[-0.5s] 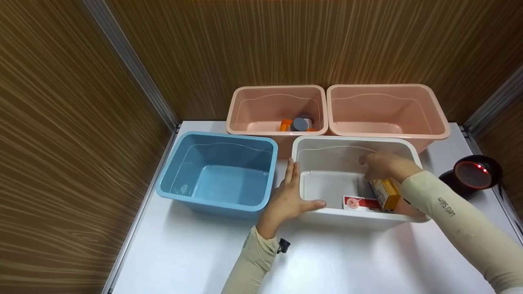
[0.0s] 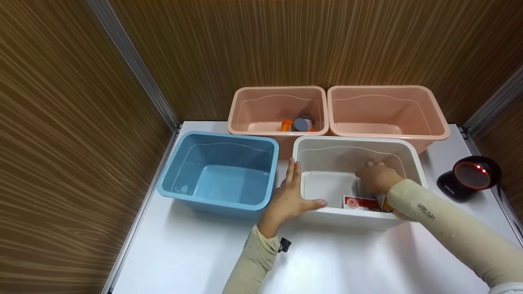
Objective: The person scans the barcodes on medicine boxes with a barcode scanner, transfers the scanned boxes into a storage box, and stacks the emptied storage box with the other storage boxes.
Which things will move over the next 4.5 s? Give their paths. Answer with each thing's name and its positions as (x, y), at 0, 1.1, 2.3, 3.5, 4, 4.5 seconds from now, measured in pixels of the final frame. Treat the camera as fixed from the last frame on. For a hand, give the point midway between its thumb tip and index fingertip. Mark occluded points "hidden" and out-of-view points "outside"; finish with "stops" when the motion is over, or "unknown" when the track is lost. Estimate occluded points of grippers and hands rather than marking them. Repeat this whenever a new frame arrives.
yellow and white vitamin D box: (384, 200) (329, 188) (340, 170) (435, 165) (476, 180) (471, 200)
right hand: (364, 181) (328, 179) (344, 152) (457, 151) (504, 175) (498, 200)

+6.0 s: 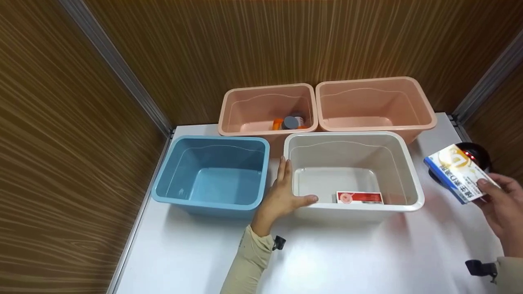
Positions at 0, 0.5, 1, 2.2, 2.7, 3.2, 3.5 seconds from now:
yellow and white vitamin D box: (459, 173) (461, 122) (437, 92) (414, 105) (411, 105) (396, 120) hidden
right hand: (486, 174) (484, 124) (454, 95) (424, 104) (424, 105) (412, 103) unknown

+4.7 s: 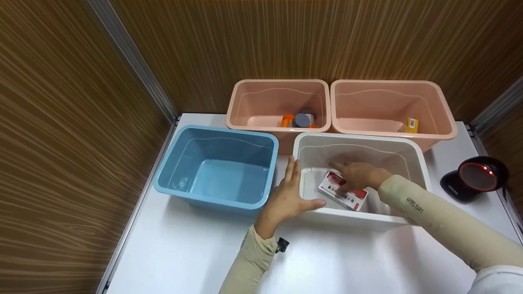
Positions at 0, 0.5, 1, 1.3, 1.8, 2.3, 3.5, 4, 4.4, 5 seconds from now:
red and white medicine box: (343, 191) (340, 193) (336, 184) (338, 180) (343, 168) (363, 164) (379, 159) (410, 152) (462, 149) (488, 183)
right hand: (336, 178) (332, 190) (333, 180) (337, 174) (341, 161) (356, 155) (387, 138) (432, 136) (484, 139) (511, 182)

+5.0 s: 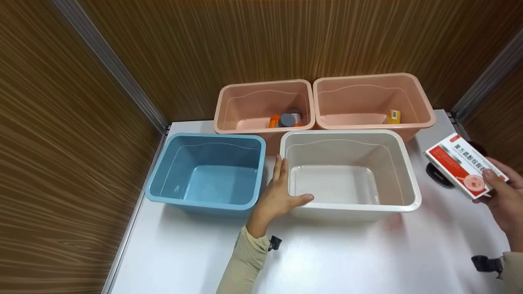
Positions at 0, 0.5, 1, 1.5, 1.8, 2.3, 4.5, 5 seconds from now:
red and white medicine box: (466, 166) (458, 189) (448, 194) (452, 194) (459, 175) (450, 115) hidden hidden
right hand: (487, 163) (479, 186) (468, 190) (469, 189) (479, 172) (463, 116) unknown

